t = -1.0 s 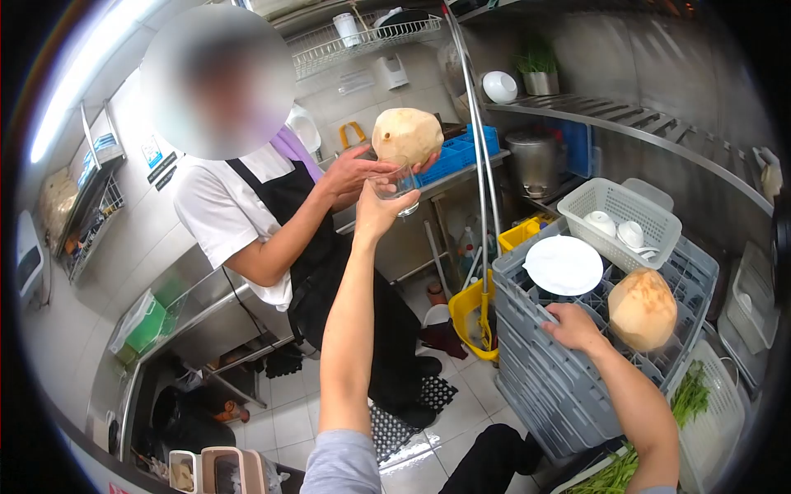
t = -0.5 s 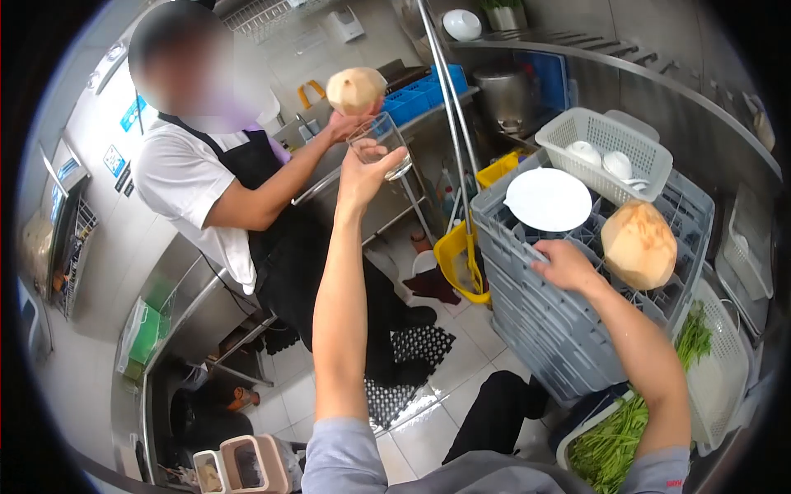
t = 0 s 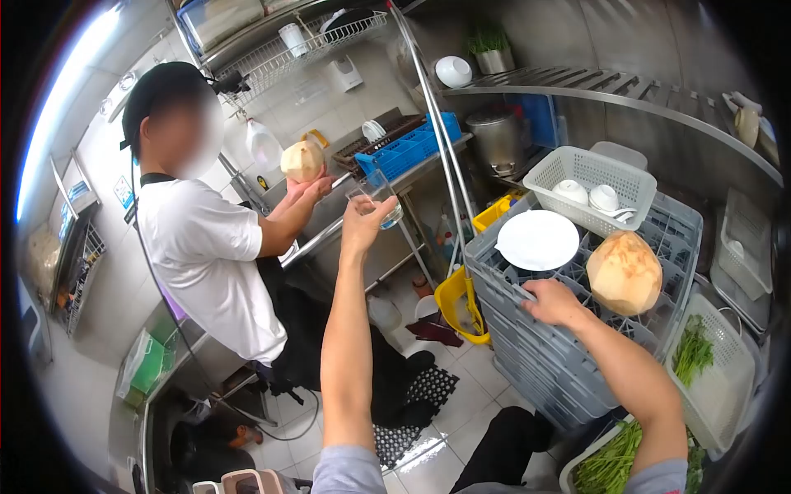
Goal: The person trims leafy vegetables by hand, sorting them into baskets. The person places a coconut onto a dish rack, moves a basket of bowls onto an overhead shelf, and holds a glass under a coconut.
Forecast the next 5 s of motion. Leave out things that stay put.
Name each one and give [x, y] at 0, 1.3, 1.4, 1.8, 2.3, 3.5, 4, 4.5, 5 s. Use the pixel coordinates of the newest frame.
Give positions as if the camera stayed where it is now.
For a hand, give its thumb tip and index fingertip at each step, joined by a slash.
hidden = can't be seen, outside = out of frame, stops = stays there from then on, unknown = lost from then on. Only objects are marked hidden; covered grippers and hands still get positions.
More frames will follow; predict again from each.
clear drinking glass: [377, 204] [374, 206] [373, 203] [376, 203] [374, 203] [486, 419] [527, 446] [603, 407] [537, 279]
left hand: [393, 200]/[374, 200] [391, 205]/[367, 200] [392, 204]/[368, 199] [397, 207]/[370, 200] [396, 210]/[368, 200] [490, 439]/[485, 399] [546, 479]/outside [585, 420]/[616, 347] [561, 324]/[537, 257]

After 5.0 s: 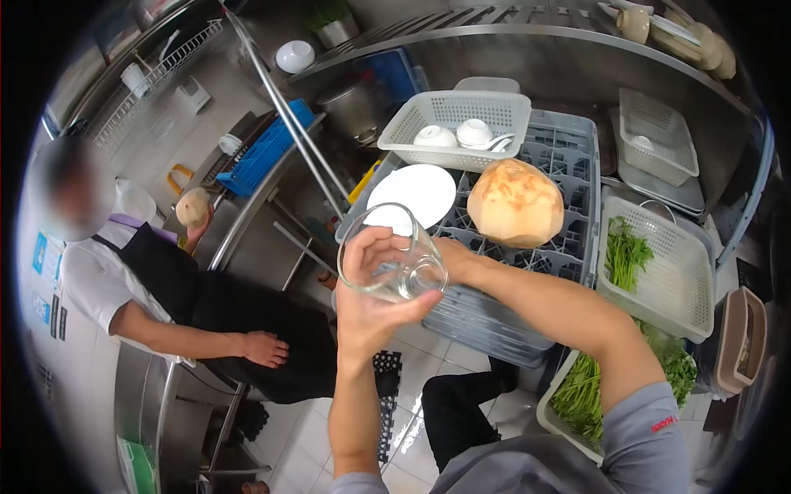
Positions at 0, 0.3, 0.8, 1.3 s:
clear drinking glass: [394, 256] [382, 257] [378, 252] [382, 247]
left hand: [442, 298]/[389, 230] [415, 288]/[378, 227] [406, 281]/[375, 221] [409, 271]/[376, 219]

